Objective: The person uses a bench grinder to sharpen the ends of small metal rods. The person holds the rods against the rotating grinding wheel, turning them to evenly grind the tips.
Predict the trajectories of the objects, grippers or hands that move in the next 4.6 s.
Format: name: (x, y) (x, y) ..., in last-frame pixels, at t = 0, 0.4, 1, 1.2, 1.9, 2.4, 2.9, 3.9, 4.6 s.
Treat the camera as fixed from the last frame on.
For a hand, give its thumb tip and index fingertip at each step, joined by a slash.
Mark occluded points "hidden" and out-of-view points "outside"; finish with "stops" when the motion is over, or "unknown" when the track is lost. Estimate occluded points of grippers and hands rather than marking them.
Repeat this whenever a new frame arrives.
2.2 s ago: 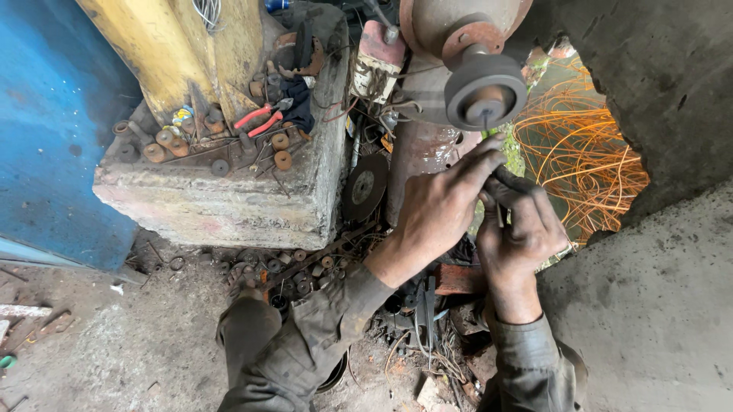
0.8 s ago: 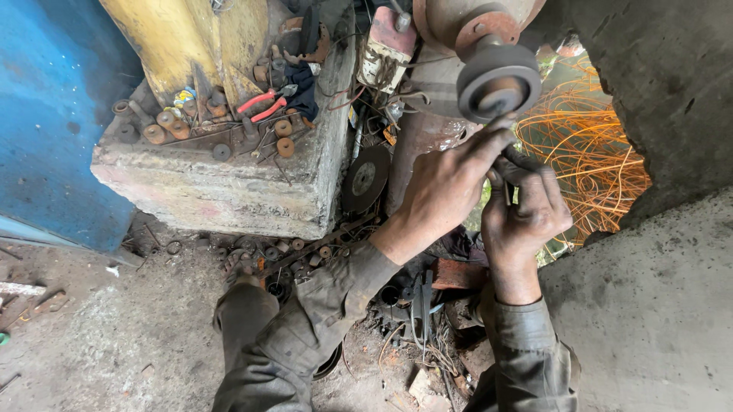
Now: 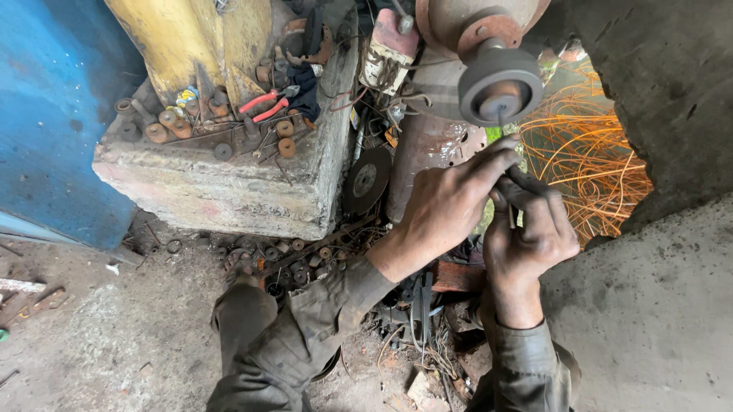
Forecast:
thin metal rod: (506, 172) (505, 167) (504, 160) (505, 158) (505, 157) (503, 154) (502, 158) (506, 155) (506, 173)
left hand: (486, 176)/(513, 143) (483, 166)/(508, 134) (483, 164)/(510, 132) (482, 167)/(508, 135) (485, 161)/(510, 130) (483, 163)/(505, 133) (483, 159)/(507, 127) (485, 163)/(510, 134) (491, 177)/(512, 158)
right hand: (499, 178)/(506, 175) (496, 170)/(503, 171) (498, 167)/(505, 166) (499, 167)/(506, 166) (496, 162)/(504, 159) (496, 163)/(505, 162) (493, 164)/(503, 162) (496, 165)/(505, 164) (497, 191)/(501, 188)

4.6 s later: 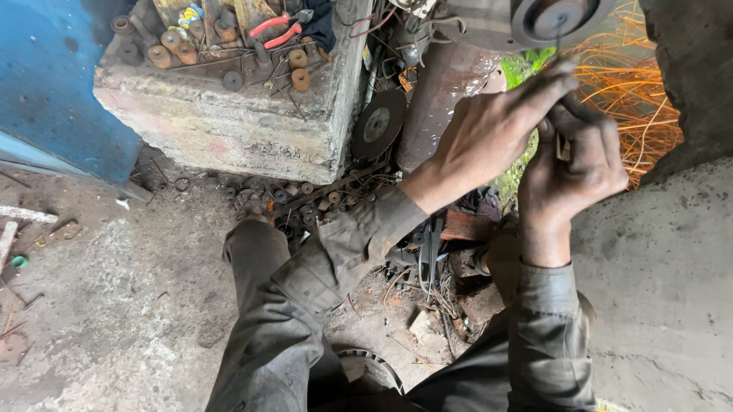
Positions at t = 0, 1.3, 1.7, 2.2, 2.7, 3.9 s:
thin metal rod: (559, 92) (458, 242) (428, 241) hidden hidden hidden
left hand: (535, 101)/(566, 76) (406, 260)/(398, 221) (417, 259)/(410, 224) (416, 254)/(411, 226) (415, 255)/(414, 226) (428, 261)/(420, 231)
right hand: (549, 111)/(555, 106) (464, 242)/(461, 237) (434, 236)/(432, 234) (422, 237)/(421, 237) (423, 236)/(421, 236) (437, 248)/(437, 244)

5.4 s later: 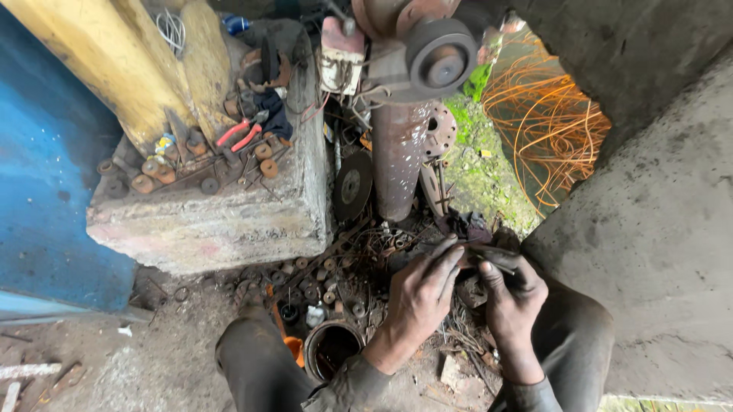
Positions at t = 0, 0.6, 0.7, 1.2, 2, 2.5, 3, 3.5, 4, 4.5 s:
thin metal rod: (472, 252) (471, 139) (470, 133) (468, 138) (458, 134) (454, 124) (450, 125) (450, 118) stops
left hand: (455, 264)/(457, 247) (466, 169)/(486, 139) (461, 161)/(484, 128) (454, 146)/(475, 115) (455, 132)/(466, 105) (451, 134)/(463, 111) (441, 132)/(459, 105) stops
right hand: (481, 259)/(483, 254) (485, 170)/(498, 176) (484, 160)/(493, 169) (475, 149)/(483, 152) (465, 143)/(472, 133) (462, 141)/(469, 136) (458, 137)/(464, 132) stops

